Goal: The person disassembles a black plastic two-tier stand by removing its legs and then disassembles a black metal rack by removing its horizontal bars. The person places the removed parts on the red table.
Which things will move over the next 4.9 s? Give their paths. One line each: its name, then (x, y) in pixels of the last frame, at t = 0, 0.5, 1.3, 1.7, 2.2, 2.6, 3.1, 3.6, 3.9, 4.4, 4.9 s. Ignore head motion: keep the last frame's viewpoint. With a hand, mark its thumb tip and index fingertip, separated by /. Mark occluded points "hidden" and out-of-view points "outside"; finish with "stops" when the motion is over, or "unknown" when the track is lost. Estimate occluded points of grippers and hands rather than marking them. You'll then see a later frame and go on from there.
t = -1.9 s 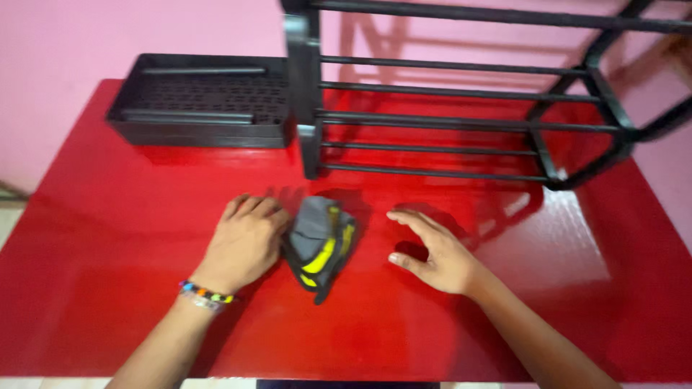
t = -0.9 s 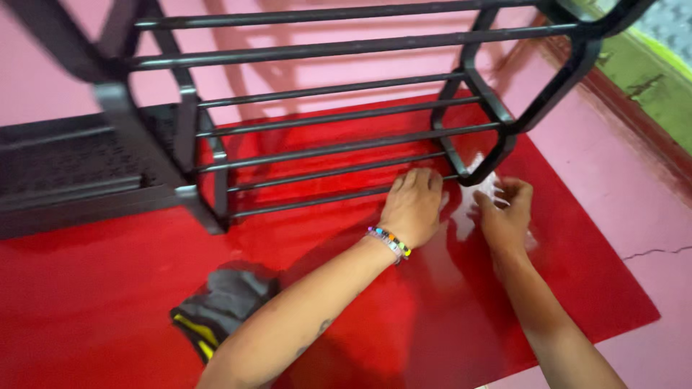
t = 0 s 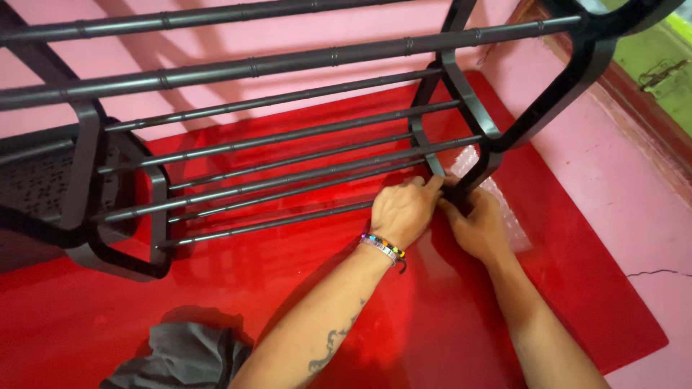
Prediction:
black metal rod: (303, 217) (305, 213) (291, 203) (323, 186) (329, 203) (317, 233) (328, 262) (266, 331) (114, 372) outside outside
left hand: (439, 194)/(437, 182) (442, 194)/(430, 188) (421, 188)/(404, 185) (425, 197)/(427, 188) (416, 220)/(418, 209) (428, 267)/(426, 262) (387, 292)/(383, 266) (283, 361)/(287, 335) outside/(119, 384) outside outside
right hand: (444, 203)/(443, 181) (445, 202)/(445, 181) (454, 201)/(459, 185) (449, 203)/(458, 180) (444, 215)/(483, 188) (441, 254)/(444, 244) (477, 271)/(468, 283) (443, 301)/(438, 296) (299, 360)/(294, 339) (54, 379)/(53, 367) (62, 354)/(41, 318)

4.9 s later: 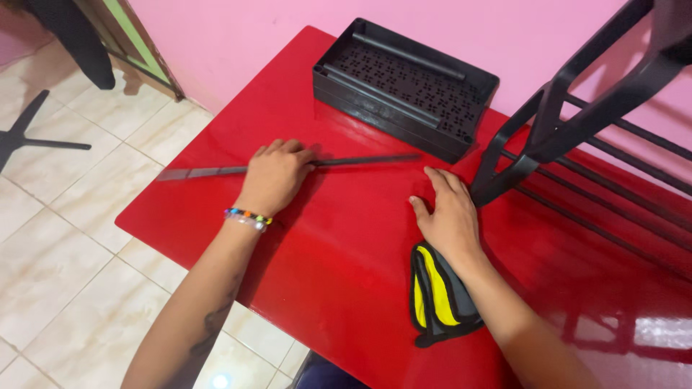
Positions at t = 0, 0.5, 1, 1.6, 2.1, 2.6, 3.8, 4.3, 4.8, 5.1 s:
black metal rod: (290, 165) (251, 201) (235, 204) (557, 171) hidden hidden outside outside outside outside
left hand: (310, 168)/(313, 155) (279, 182)/(279, 170) (264, 177)/(260, 170) (480, 215)/(481, 193) outside outside outside outside outside outside
right hand: (415, 198)/(427, 167) (372, 210)/(379, 182) (368, 211)/(377, 184) (442, 273)/(462, 239) outside outside outside outside outside outside

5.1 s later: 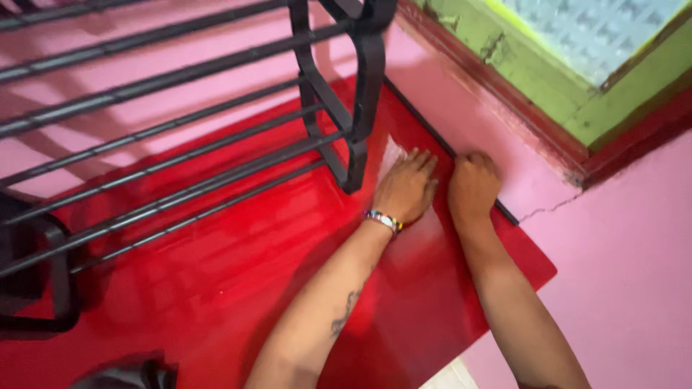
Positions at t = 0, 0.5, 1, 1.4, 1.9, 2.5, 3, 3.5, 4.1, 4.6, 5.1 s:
black metal rod: (449, 150) (447, 156) (429, 152) stops
black metal rod: (178, 201) (178, 201) (178, 201) (182, 211) (167, 224) (164, 227) (164, 232) (170, 223) (201, 242) (210, 252) (213, 246)
left hand: (434, 184)/(434, 157) (386, 224)/(384, 214) (327, 170)/(319, 155) (356, 174)/(354, 165) (343, 157)/(339, 147) (346, 157)/(334, 146) (349, 156)/(328, 160) (342, 172)/(334, 166) (234, 271)/(221, 241) outside outside
right hand: (464, 163)/(463, 163) (452, 161)/(458, 160) (361, 140)/(358, 147) (408, 136)/(364, 137) (386, 147)/(355, 163) (385, 151)/(355, 174) (384, 148)/(356, 176) (383, 139)/(346, 141) (343, 202)/(379, 183) outside outside

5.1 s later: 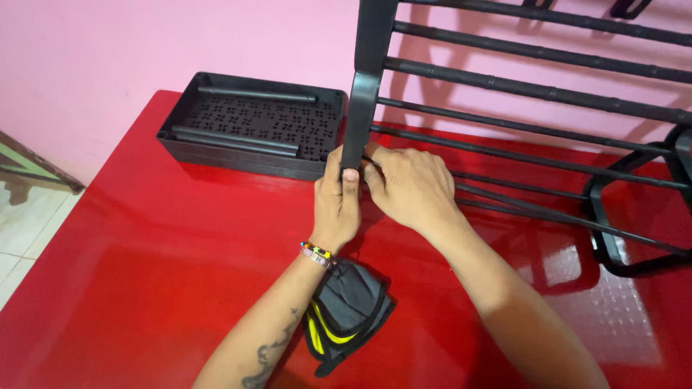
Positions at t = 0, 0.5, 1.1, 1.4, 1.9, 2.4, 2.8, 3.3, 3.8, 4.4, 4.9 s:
black metal rod: (519, 203) (517, 214) (516, 212) (507, 224) (474, 254) (467, 245) (589, 294) outside outside outside outside
left hand: (352, 169)/(354, 145) (350, 171)/(351, 145) (353, 167)/(355, 142) (363, 169)/(356, 140) (384, 161)/(361, 133) (434, 199)/(405, 180) (579, 306)/(608, 282) (673, 348)/outside outside outside outside
right hand: (369, 168)/(362, 150) (363, 169)/(379, 176) (370, 175)/(380, 173) (397, 195)/(407, 180) (528, 254)/(526, 219) (568, 280)/(567, 267) outside outside outside outside outside

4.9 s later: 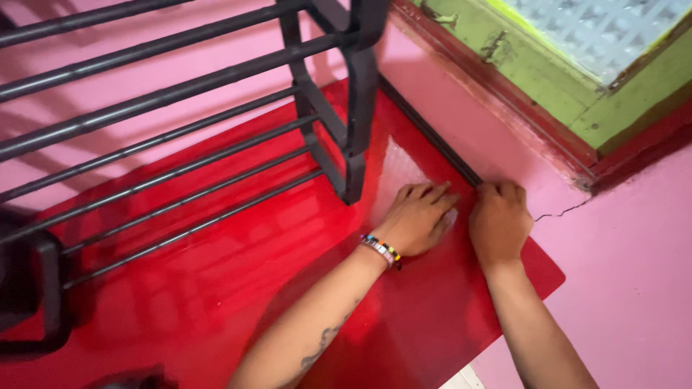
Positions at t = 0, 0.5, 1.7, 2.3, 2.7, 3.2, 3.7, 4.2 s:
black metal rod: (442, 149) (458, 174) stops
black metal rod: (197, 228) (197, 228) (210, 233) (219, 223) (234, 235) (224, 252) (228, 256) (230, 259)
left hand: (450, 220)/(458, 195) (341, 209)/(336, 206) (334, 186)/(324, 180) (304, 208)/(306, 183) (236, 286)/(215, 250) (56, 375)/outside (74, 373)/(54, 343) (74, 365)/(72, 348)
right hand: (485, 193)/(480, 188) (395, 216)/(376, 180) (351, 202)/(353, 182) (351, 203)/(358, 178) (348, 242)/(378, 227) (96, 323)/(91, 303) (74, 328)/(74, 321) (72, 332)/(72, 322)

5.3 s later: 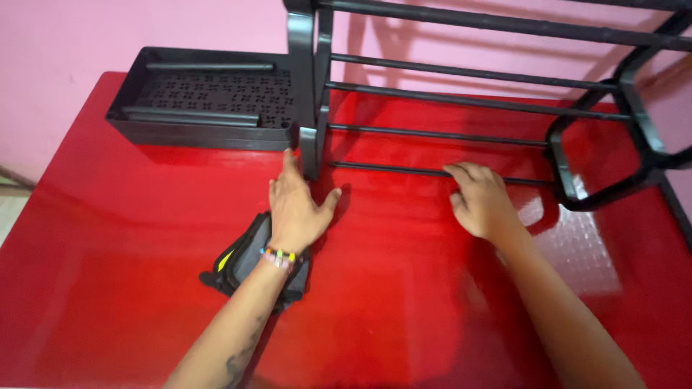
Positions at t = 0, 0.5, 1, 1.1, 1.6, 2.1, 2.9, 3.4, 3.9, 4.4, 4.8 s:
black metal rod: (441, 174) (451, 216) (466, 266) (479, 273) (560, 289) (669, 289) outside outside outside outside outside
left hand: (338, 187)/(289, 149) (405, 250)/(392, 212) (435, 296)/(428, 286) (459, 309)/(446, 293) (573, 352)/(537, 324) (612, 297)/(608, 258) outside outside outside (682, 247)/outside (564, 199)/(570, 195)
right hand: (455, 195)/(448, 166) (469, 214)/(467, 206) (490, 250)/(483, 238) (498, 253)/(491, 242) (543, 264)/(552, 250) (650, 294)/(652, 277) outside outside outside outside (627, 215)/(636, 212)

